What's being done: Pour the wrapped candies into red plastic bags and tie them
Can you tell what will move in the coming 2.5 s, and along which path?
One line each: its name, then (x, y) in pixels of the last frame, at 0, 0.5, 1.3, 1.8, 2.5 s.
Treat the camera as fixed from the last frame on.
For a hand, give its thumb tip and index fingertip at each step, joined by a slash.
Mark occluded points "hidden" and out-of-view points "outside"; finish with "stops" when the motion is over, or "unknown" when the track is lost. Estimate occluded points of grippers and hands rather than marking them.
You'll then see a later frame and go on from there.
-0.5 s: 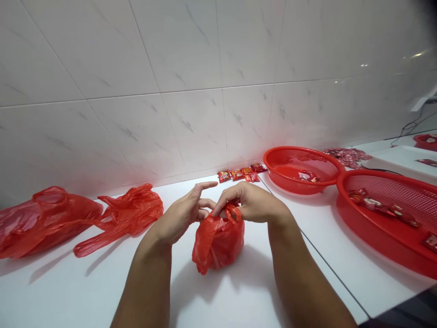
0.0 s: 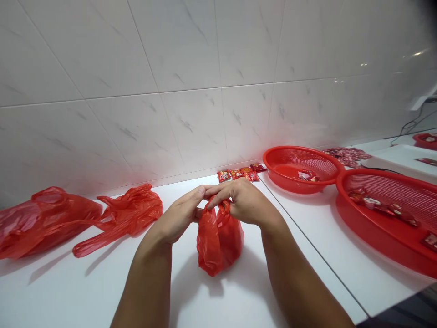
red plastic bag: (219, 241) (218, 233) (215, 239) (217, 237) (198, 273)
left hand: (207, 187)/(219, 192) (210, 191)/(210, 193) (176, 231)/(171, 242) (179, 232)/(177, 241) (171, 266)/(170, 273)
right hand: (230, 205)/(201, 213) (228, 205)/(197, 207) (239, 213)/(228, 217) (242, 204)/(231, 204) (185, 263)/(191, 274)

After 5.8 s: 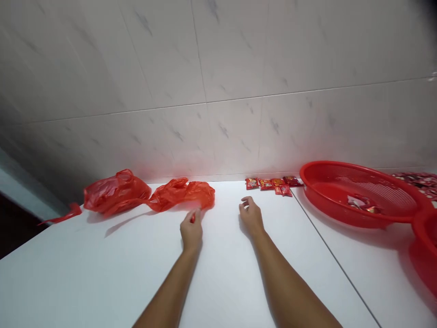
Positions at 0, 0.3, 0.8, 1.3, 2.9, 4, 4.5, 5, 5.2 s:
red plastic bag: (197, 195) (208, 207) (211, 208) (205, 213) (226, 222) (226, 229) (237, 230) (227, 238) (222, 239)
left hand: (200, 206)/(201, 207) (228, 233)/(230, 219) (210, 225)/(210, 215) (208, 223)/(215, 218) (233, 236)/(240, 224) (216, 228)/(210, 226) (223, 223)/(223, 224) (228, 240)/(224, 215) (227, 246)/(220, 221)
right hand: (241, 205)/(241, 199) (228, 212)/(223, 206) (230, 213)/(233, 219) (235, 211)/(234, 216) (237, 222)/(234, 221) (235, 227)/(234, 228) (236, 232)/(241, 215) (235, 249)/(236, 228) (235, 228)/(234, 225)

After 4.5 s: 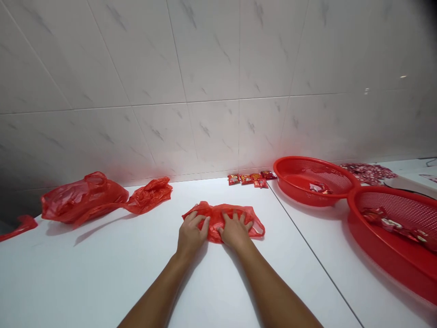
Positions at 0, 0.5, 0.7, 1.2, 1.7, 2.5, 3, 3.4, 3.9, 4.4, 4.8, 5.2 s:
red plastic bag: (220, 221) (211, 229) (208, 230) (207, 223) (220, 231) (233, 240) (235, 239) (235, 239) (223, 237) (220, 238) stops
large red plastic colander: (399, 234) (399, 234) (399, 234) (399, 234) (399, 234) (399, 234) (397, 230) (395, 227) (230, 174) (238, 183) (238, 182) (234, 185)
bunch of wrapped candies: (395, 226) (395, 226) (395, 226) (395, 226) (395, 226) (395, 226) (380, 239) (368, 250) (231, 196) (240, 205) (239, 206) (237, 207)
left hand: (207, 219)/(207, 221) (213, 235)/(208, 213) (212, 241)/(204, 219) (207, 241)/(202, 217) (223, 247)/(219, 218) (232, 253)/(225, 224) (233, 251)/(226, 224) (233, 252)/(227, 224) (220, 252)/(216, 223) (218, 251)/(212, 222) stops
right hand: (219, 227)/(224, 211) (219, 242)/(220, 223) (218, 222)/(217, 220) (204, 236)/(199, 238) (223, 246)/(227, 215) (305, 247)/(302, 247) unknown

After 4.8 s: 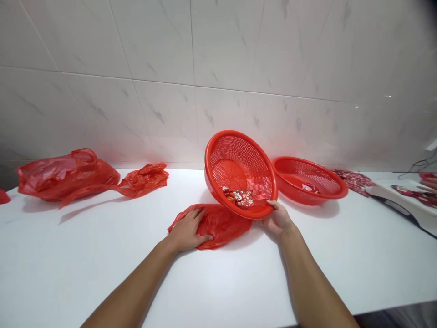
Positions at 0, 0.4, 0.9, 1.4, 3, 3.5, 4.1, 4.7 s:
red plastic bag: (214, 226) (214, 227) (215, 233) (217, 228) (222, 211) (224, 211) (224, 212) (229, 200)
large red plastic colander: (240, 174) (237, 176) (226, 170) (232, 165) hidden (408, 230) (386, 223) (386, 223)
bunch of wrapped candies: (239, 197) (236, 198) (224, 194) (233, 188) (232, 212) (232, 212) (232, 212) hidden
left hand: (212, 237)/(207, 210) (211, 238)/(208, 210) (211, 241)/(211, 214) (207, 225)/(207, 214) (205, 223)/(210, 223) (209, 223)/(213, 222) (207, 220)/(212, 220) (182, 187)/(190, 185)
right hand: (264, 201)/(253, 197) (262, 201)/(253, 196) (252, 204)/(243, 199) (250, 205)/(254, 211) unknown

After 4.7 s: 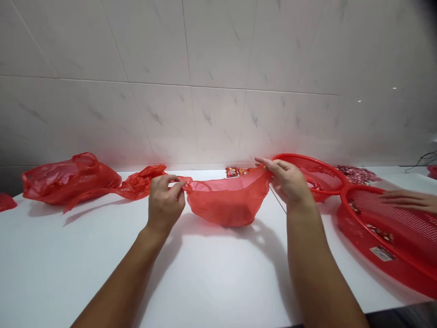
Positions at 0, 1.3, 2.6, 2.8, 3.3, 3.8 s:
red plastic bag: (227, 200) (248, 217) (242, 215) (245, 211) (225, 203) (238, 213)
left hand: (180, 188)/(188, 186) (233, 186)/(252, 181) (241, 169)/(245, 176) (235, 174)/(234, 184) (203, 179)/(202, 186) (244, 180)/(233, 155)

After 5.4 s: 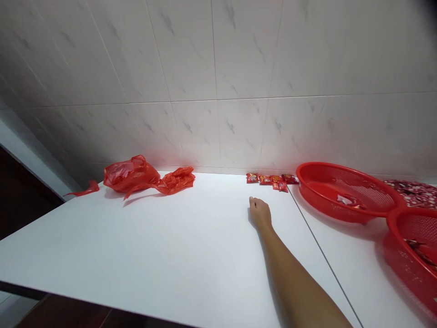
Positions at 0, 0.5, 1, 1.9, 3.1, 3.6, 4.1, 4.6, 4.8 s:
red plastic bag: (176, 180) (176, 180) (180, 177) (247, 206) (232, 197) (221, 196) (219, 208) (217, 207) (235, 221)
right hand: (251, 198)/(253, 210) (251, 200)/(254, 210) (254, 196)/(256, 206) (263, 192)/(264, 191) (259, 202)/(256, 193) (245, 207)/(241, 191) (246, 208)/(243, 192) (216, 216)/(216, 213) (238, 210)/(242, 206)

